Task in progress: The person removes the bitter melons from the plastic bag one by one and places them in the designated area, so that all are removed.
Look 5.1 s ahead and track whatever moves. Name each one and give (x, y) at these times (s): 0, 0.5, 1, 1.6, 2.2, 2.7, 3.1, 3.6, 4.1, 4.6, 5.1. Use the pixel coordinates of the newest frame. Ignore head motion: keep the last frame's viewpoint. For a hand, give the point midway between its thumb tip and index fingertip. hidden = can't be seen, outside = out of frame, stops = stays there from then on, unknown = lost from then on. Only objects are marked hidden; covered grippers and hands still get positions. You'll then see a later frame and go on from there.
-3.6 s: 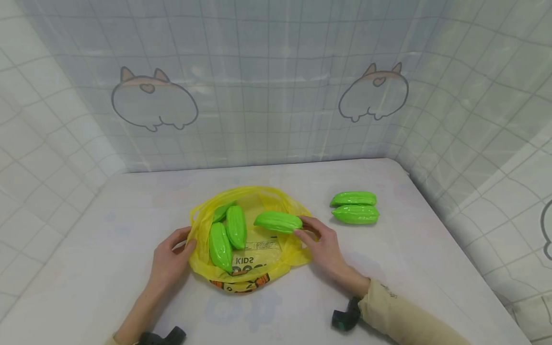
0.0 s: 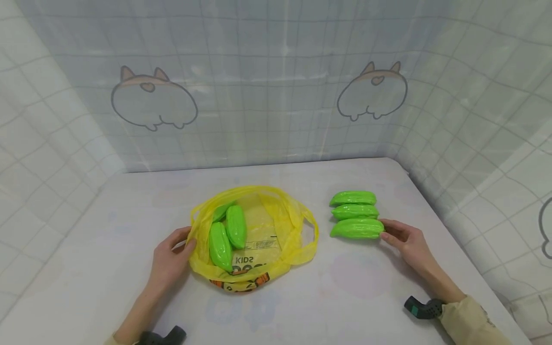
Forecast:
right hand: (374, 229) (371, 230) (370, 230) (369, 232) (380, 223) (381, 222) (371, 226) (339, 234) (301, 243) (271, 246) (247, 246)

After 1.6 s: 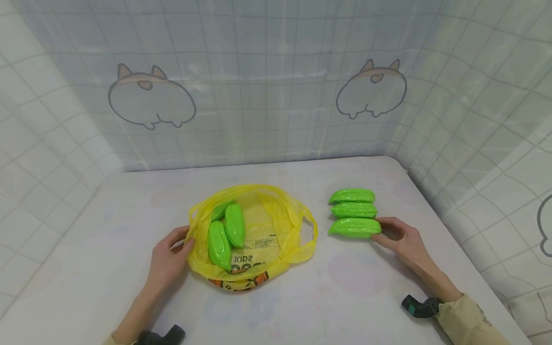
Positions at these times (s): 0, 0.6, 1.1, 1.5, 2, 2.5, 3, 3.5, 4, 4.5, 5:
right hand: (368, 230) (379, 221) (379, 221) (369, 225) (338, 233) (300, 242) (270, 245) (246, 245) (231, 240) (226, 234) (229, 233)

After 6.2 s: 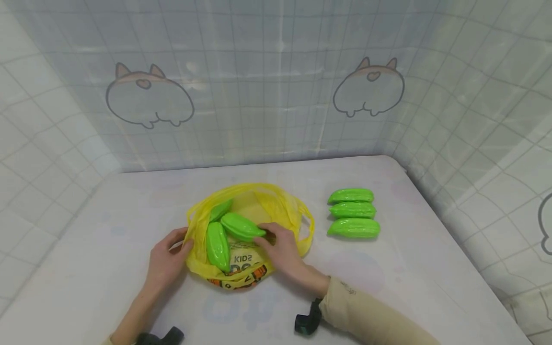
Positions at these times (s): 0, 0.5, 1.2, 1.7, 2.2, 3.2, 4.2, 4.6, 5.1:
green bitter melon: (241, 227) (249, 228) (257, 228) (272, 223) (304, 200) (354, 186) (384, 186) (397, 188) (400, 192)
right hand: (247, 234) (258, 229) (269, 225) (285, 219) (318, 199) (370, 185) (401, 188) (414, 189) (418, 190)

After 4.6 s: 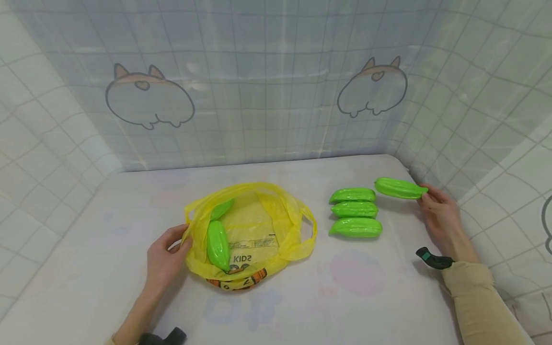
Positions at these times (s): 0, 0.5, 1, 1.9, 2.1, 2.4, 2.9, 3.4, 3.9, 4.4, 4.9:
right hand: (418, 190) (421, 192) (419, 191) (413, 190) (415, 191) (415, 190) (411, 191) (411, 191) (416, 188) (408, 180) (384, 180)

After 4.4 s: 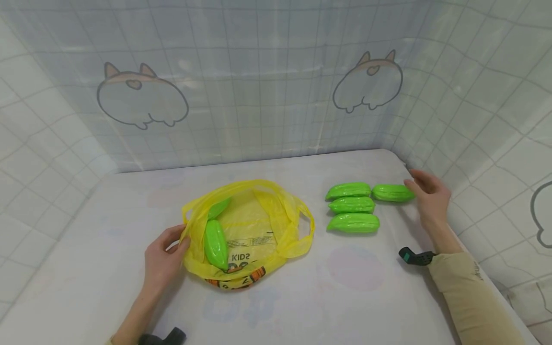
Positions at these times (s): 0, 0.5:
right hand: (405, 175) (380, 175)

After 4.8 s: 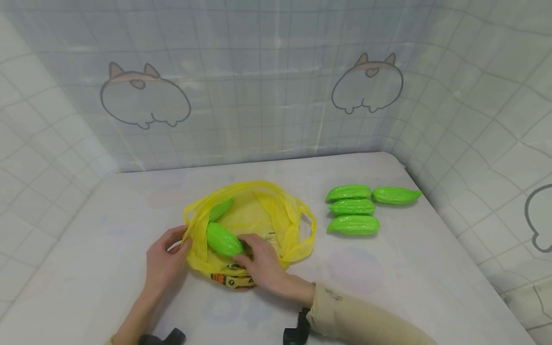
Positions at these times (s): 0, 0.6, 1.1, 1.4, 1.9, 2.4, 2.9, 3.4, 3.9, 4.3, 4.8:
green bitter melon: (224, 241) (228, 240) (232, 242) (236, 240) (246, 237) (253, 234) (262, 232) (277, 227) (291, 223) (306, 219) (326, 212)
right hand: (225, 248) (233, 243) (239, 241) (243, 238) (255, 235) (266, 231) (277, 229) (294, 225) (309, 221) (325, 217) (347, 211)

